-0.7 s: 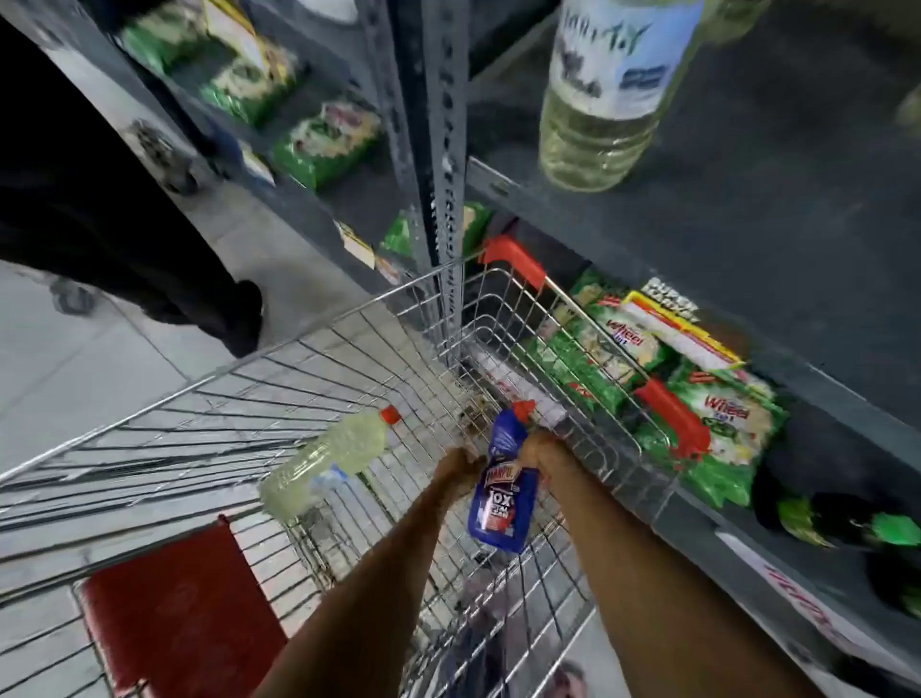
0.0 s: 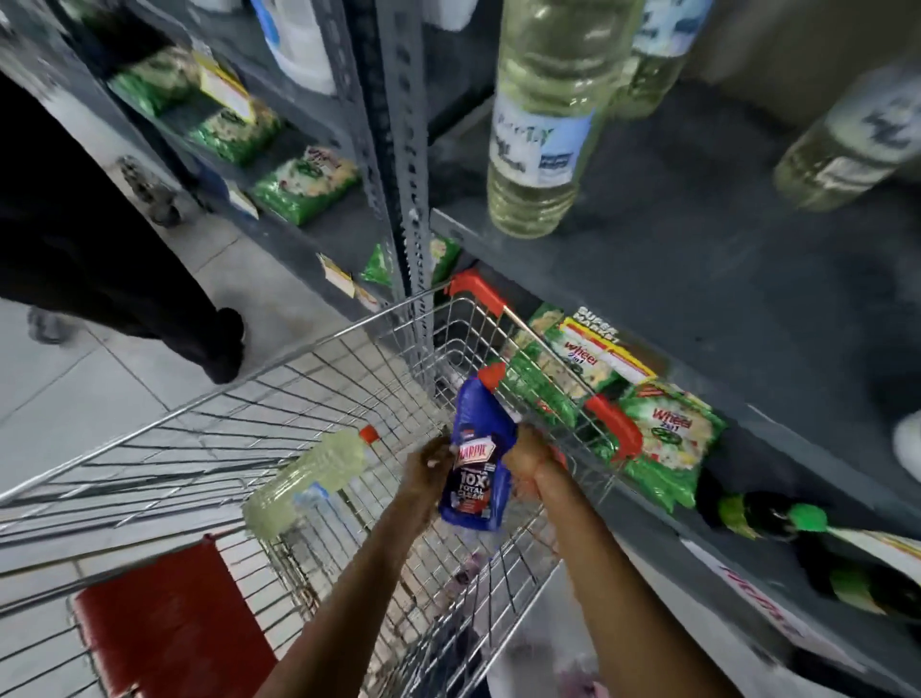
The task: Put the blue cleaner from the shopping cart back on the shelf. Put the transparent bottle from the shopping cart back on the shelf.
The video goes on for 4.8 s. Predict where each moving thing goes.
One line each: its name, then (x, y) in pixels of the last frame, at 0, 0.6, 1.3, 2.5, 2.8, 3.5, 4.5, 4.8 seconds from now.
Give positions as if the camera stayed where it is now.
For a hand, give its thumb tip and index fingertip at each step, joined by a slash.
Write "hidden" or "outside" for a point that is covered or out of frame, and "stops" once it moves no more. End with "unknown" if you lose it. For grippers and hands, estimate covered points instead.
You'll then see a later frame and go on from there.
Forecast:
blue Harpic cleaner bottle: (479, 453) outside outside hidden hidden hidden hidden hidden
transparent bottle of yellowish liquid: (308, 482) (308, 482) hidden (312, 474) (321, 472) (388, 447) (773, 219) (812, 230)
left hand: (453, 452)/(458, 439) outside outside (315, 515)/(273, 477) (305, 512)/(273, 469) (382, 496)/(377, 476) (784, 363)/(718, 248) (786, 356)/(747, 251)
right hand: (504, 453)/(497, 442) outside outside (347, 477)/(345, 472) (346, 493)/(353, 485) (392, 457)/(387, 470) (766, 330)/(810, 229) (767, 338)/(811, 250)

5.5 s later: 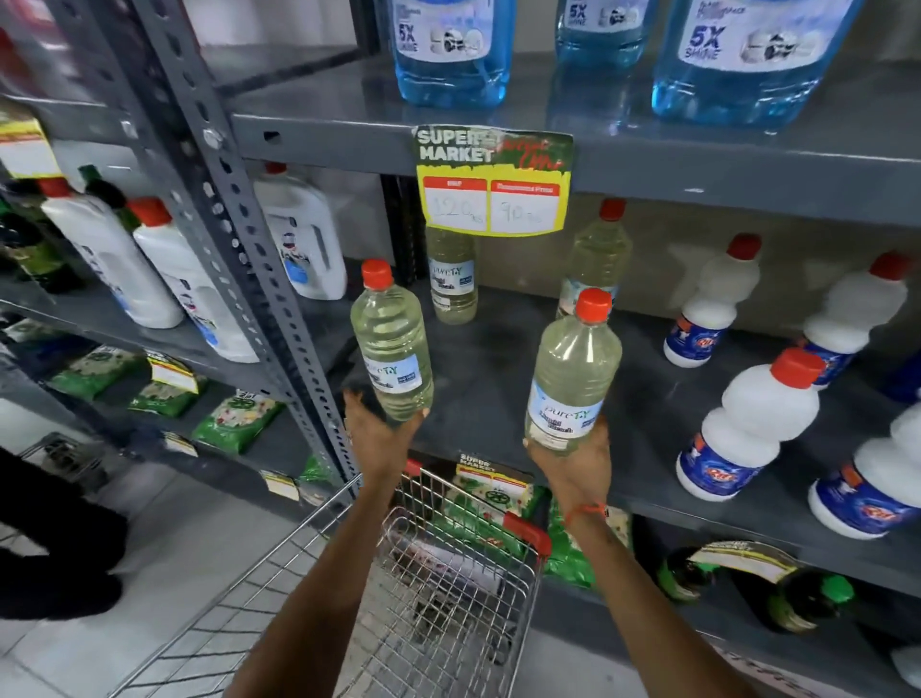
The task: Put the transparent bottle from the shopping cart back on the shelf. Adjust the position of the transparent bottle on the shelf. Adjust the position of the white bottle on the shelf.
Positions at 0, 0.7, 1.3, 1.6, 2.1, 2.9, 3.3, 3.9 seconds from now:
transparent bottle of yellowish liquid: (573, 374) (578, 380) (578, 379) (574, 378) (570, 380) (534, 386) stops
transparent bottle of yellowish liquid: (391, 343) (391, 342) (390, 342) (390, 342) (390, 346) (420, 352) stops
white bottle with red cap: (748, 425) (748, 425) (748, 425) (748, 425) (748, 425) (728, 421) stops
white bottle with red cap: (878, 478) (878, 478) (878, 478) (878, 478) (878, 478) (877, 452) (886, 454) (886, 458)
left hand: (430, 411)/(354, 386) (430, 408)/(384, 388) (431, 407)/(382, 387) (432, 409)/(381, 385) (453, 419)/(358, 392) (760, 495)/(693, 447) (766, 493)/(703, 453) (783, 500)/(688, 444)
right hand: (522, 442)/(573, 416) (527, 446)/(582, 416) (528, 447)/(584, 421) (525, 446)/(579, 420) (522, 450)/(600, 411) (820, 521)/(872, 492) (835, 524)/(885, 497) (840, 529)/(899, 489)

